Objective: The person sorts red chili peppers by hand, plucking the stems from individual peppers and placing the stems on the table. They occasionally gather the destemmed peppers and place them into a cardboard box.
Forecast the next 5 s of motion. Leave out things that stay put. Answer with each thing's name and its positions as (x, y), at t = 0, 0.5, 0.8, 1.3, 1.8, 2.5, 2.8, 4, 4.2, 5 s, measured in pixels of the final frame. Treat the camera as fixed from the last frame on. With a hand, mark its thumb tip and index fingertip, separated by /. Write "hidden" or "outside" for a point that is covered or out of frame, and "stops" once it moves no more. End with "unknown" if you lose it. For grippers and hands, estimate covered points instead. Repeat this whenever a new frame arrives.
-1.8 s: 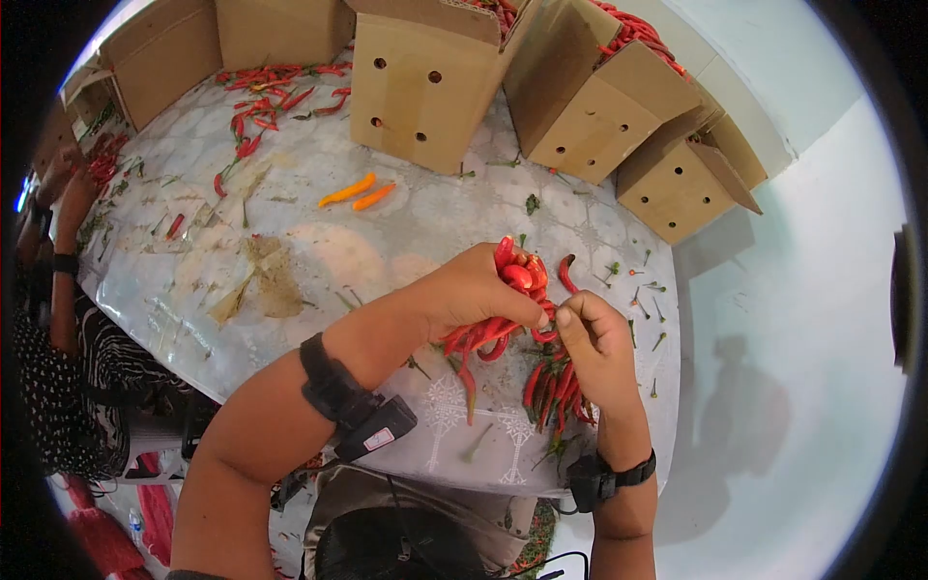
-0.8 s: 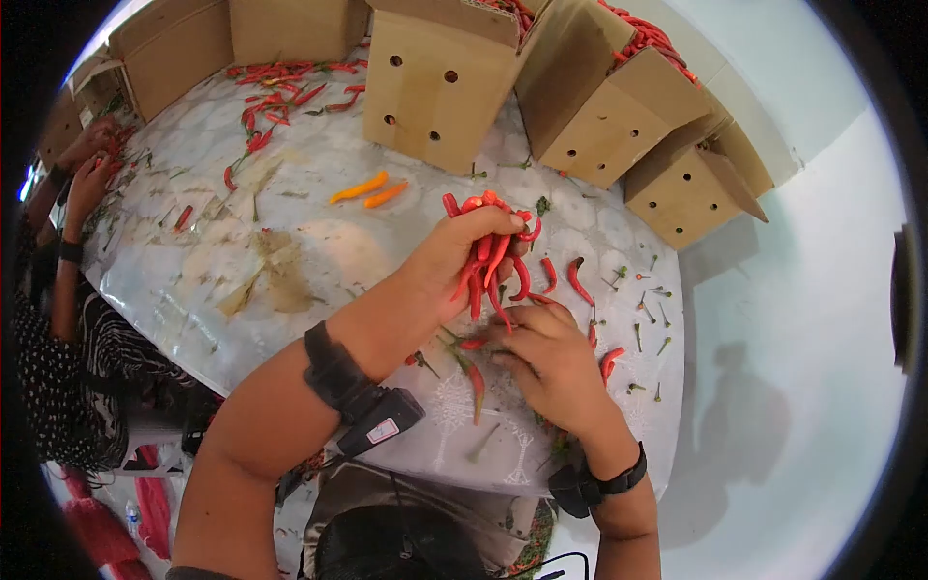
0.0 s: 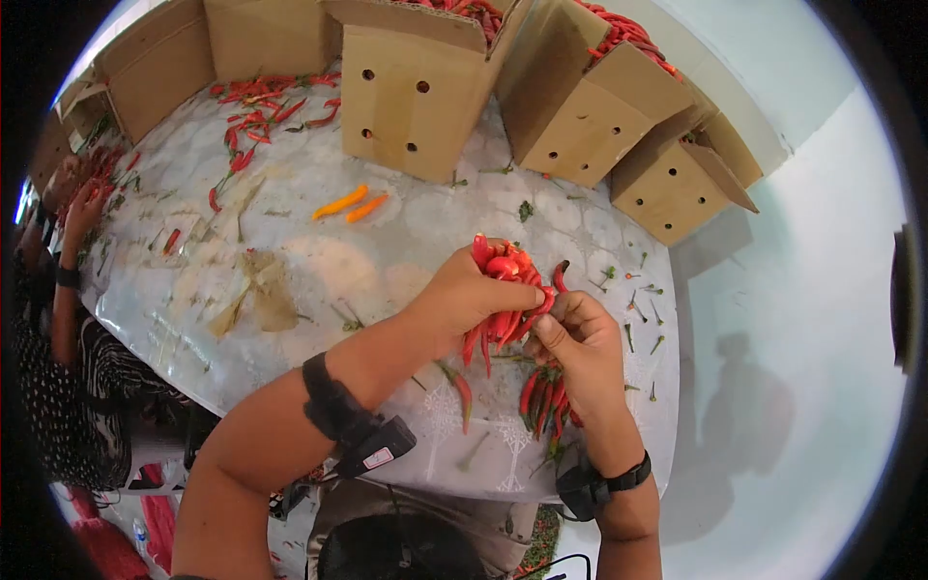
bunch of red chilies: (503, 293) (509, 307) (509, 315) (515, 319) (519, 325) (692, 36) outside hidden hidden hidden
left hand: (536, 292)/(528, 279) (544, 317)/(539, 298) (540, 321)/(537, 303) (546, 330)/(547, 308) (542, 339)/(548, 315) (717, 49)/(699, 24) outside (615, 220)/(607, 218) (554, 261)/(553, 258) (547, 284)/(548, 278)
right hand: (542, 316)/(541, 308) (555, 327)/(547, 318) (557, 320)/(558, 316) (556, 319)/(556, 309) (605, 313)/(586, 312) (628, 311)/(646, 297) (648, 313)/(668, 293) (596, 321)/(605, 311) (574, 349)/(580, 329) (569, 307)/(568, 304)

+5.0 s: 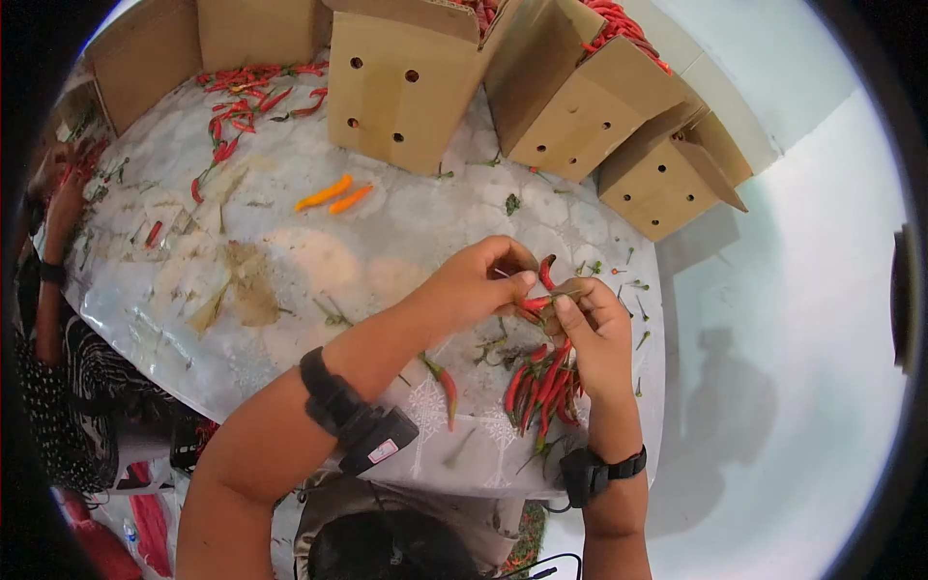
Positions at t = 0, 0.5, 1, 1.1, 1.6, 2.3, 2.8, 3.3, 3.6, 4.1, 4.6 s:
red chili pepper: (535, 304) (518, 333) (498, 307) hidden hidden hidden hidden hidden hidden hidden hidden
red chili pepper: hidden hidden hidden (543, 356) (551, 319) (544, 316) hidden hidden hidden hidden hidden
red chili pepper: hidden hidden hidden hidden hidden hidden (581, 363) (564, 321) (558, 297) (549, 317) (552, 326)
left hand: (534, 279)/(535, 273) (542, 312)/(541, 305) (525, 295)/(524, 283) (520, 287)/(520, 274) (537, 281)/(536, 278) (545, 324)/(540, 316) (506, 286)/(512, 271) (533, 301)/(537, 287) (550, 313)/(549, 297) (548, 334)/(547, 320) (550, 342)/(552, 327)
right hand: (556, 303)/(555, 299) (551, 309)/(554, 303) (565, 332)/(573, 318) (555, 353)/(565, 336) (566, 312)/(563, 306) (554, 314)/(563, 312) (562, 382)/(556, 363) (568, 333)/(575, 322) (549, 315)/(557, 314) (568, 302)/(568, 304) (570, 303)/(566, 318)

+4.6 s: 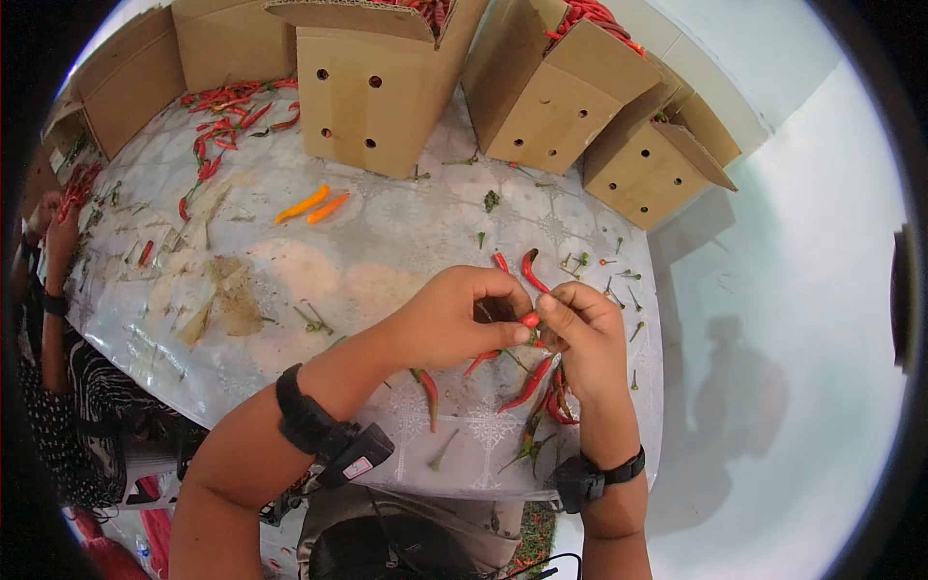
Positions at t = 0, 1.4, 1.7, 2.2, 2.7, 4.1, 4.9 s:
bunch of red chilies: hidden (480, 273) (498, 296) (504, 312) (479, 280) (492, 307) (481, 300)
red chili pepper: hidden (544, 338) (517, 321) (528, 320) hidden hidden hidden
long red chili pepper: (529, 386) (529, 386) (529, 386) (529, 386) (529, 386) (508, 318) (483, 316)
left hand: (526, 337)/(528, 322) (499, 270)/(503, 276) (522, 303)/(524, 308) (528, 324)/(530, 329) (510, 273)/(505, 285) (525, 336)/(517, 327) (510, 277)/(514, 287)
right hand: (545, 296)/(543, 312) (537, 326)/(541, 305) (538, 316)/(541, 306) (541, 310)/(538, 312) (544, 349)/(555, 327) (535, 319)/(539, 314) (576, 296)/(579, 290)

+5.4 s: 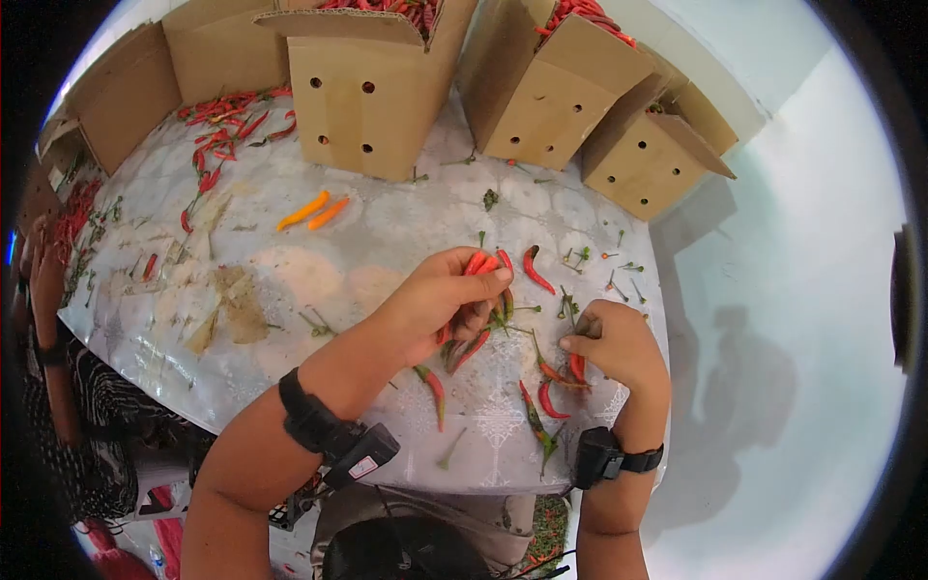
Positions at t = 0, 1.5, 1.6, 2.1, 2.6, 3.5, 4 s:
bunch of red chilies: (473, 283) (447, 274) (459, 282) (462, 278) (442, 266) (445, 269) (472, 282)
long red chili pepper: (577, 364) (550, 334) (528, 316) hidden hidden hidden hidden
slender red chili pepper: (551, 371) (551, 371) (551, 371) (551, 371) (549, 351) (513, 318) (500, 289)
left hand: (506, 274)/(494, 280) (466, 238)/(478, 249) (497, 265)/(502, 273) (501, 270)/(496, 270) (478, 243)/(472, 256) (488, 255)/(475, 262) (516, 301)/(512, 289)
right hand: (571, 339)/(591, 334) (558, 309)/(561, 304) (558, 306)/(560, 299) (561, 395)/(565, 376) (549, 341)/(547, 328) (525, 300)/(529, 287) (526, 301)/(532, 286)

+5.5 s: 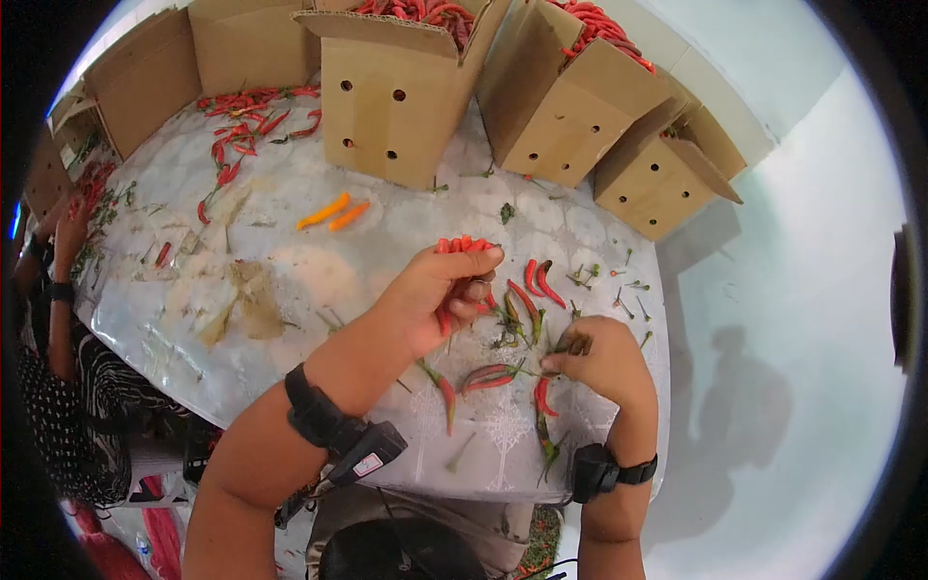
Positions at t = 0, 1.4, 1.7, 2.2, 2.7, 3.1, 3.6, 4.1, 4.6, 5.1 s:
bunch of red chilies: (460, 267) (463, 274) (463, 276) (466, 277) (482, 288) (482, 296) (611, 224) (697, 16) hidden hidden
red chili with blackened end: (545, 281) (545, 281) (545, 281) (545, 281) (545, 281) (563, 279) (577, 303) (619, 266) (611, 254) (612, 269)
short curved red chili: (531, 277) (531, 277) (526, 305) (532, 289) (518, 305) hidden hidden hidden hidden hidden
left hand: (490, 251)/(492, 257) (499, 268)/(482, 272) (499, 268)/(482, 272) (505, 271)/(485, 274) (515, 281)/(512, 289) (496, 269)/(501, 274) (647, 241)/(623, 234) (702, 30)/(685, 11) (653, 56)/(633, 29) (586, 256)/(572, 236)
right hand: (557, 362)/(572, 356) (555, 311)/(567, 287) (541, 329)/(549, 318) (549, 310)/(550, 307) (537, 318)/(540, 307) (555, 316)/(562, 286) (558, 322)/(568, 303) (596, 294)/(607, 285) (594, 288)/(602, 281) (597, 294)/(603, 290)

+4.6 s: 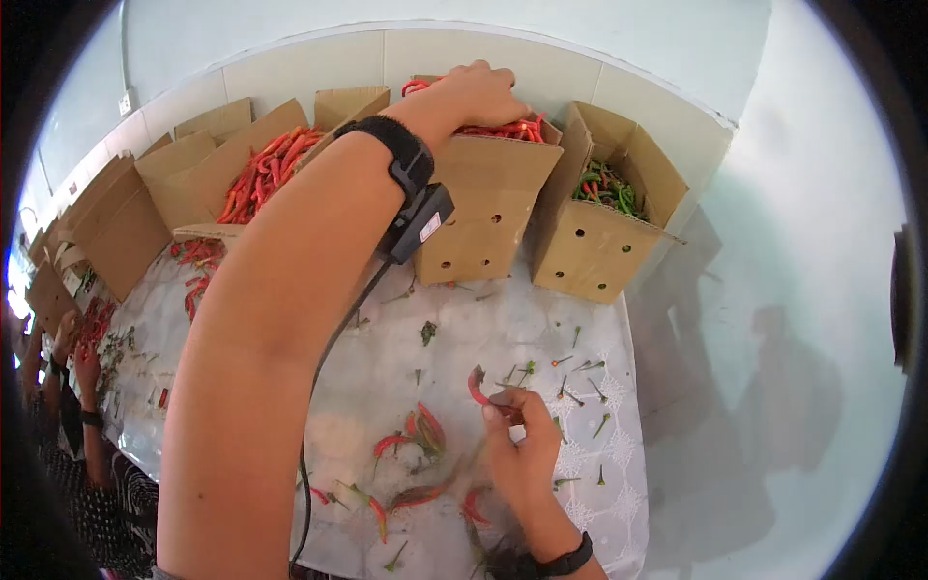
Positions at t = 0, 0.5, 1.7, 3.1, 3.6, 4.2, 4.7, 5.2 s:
red chili with blackened end: (478, 390) (450, 423) (488, 421) (475, 411) stops
green chili pepper: hidden hidden hidden (425, 442) (428, 448) (376, 402) (401, 426) (403, 434)
left hand: (529, 110)/(505, 85) (430, 412)/(425, 387) (390, 418)/(388, 413) (415, 454)/(419, 442) (414, 457)/(421, 450) (398, 425)/(395, 417) (414, 448)/(413, 442) (414, 460)/(421, 450)
right hand: (491, 411)/(500, 402) (469, 432)/(481, 424) (504, 411)/(518, 395) (437, 440)/(447, 434) (443, 440)/(446, 440) (446, 456)/(450, 441) (437, 448)/(443, 442) (435, 448)/(438, 445)

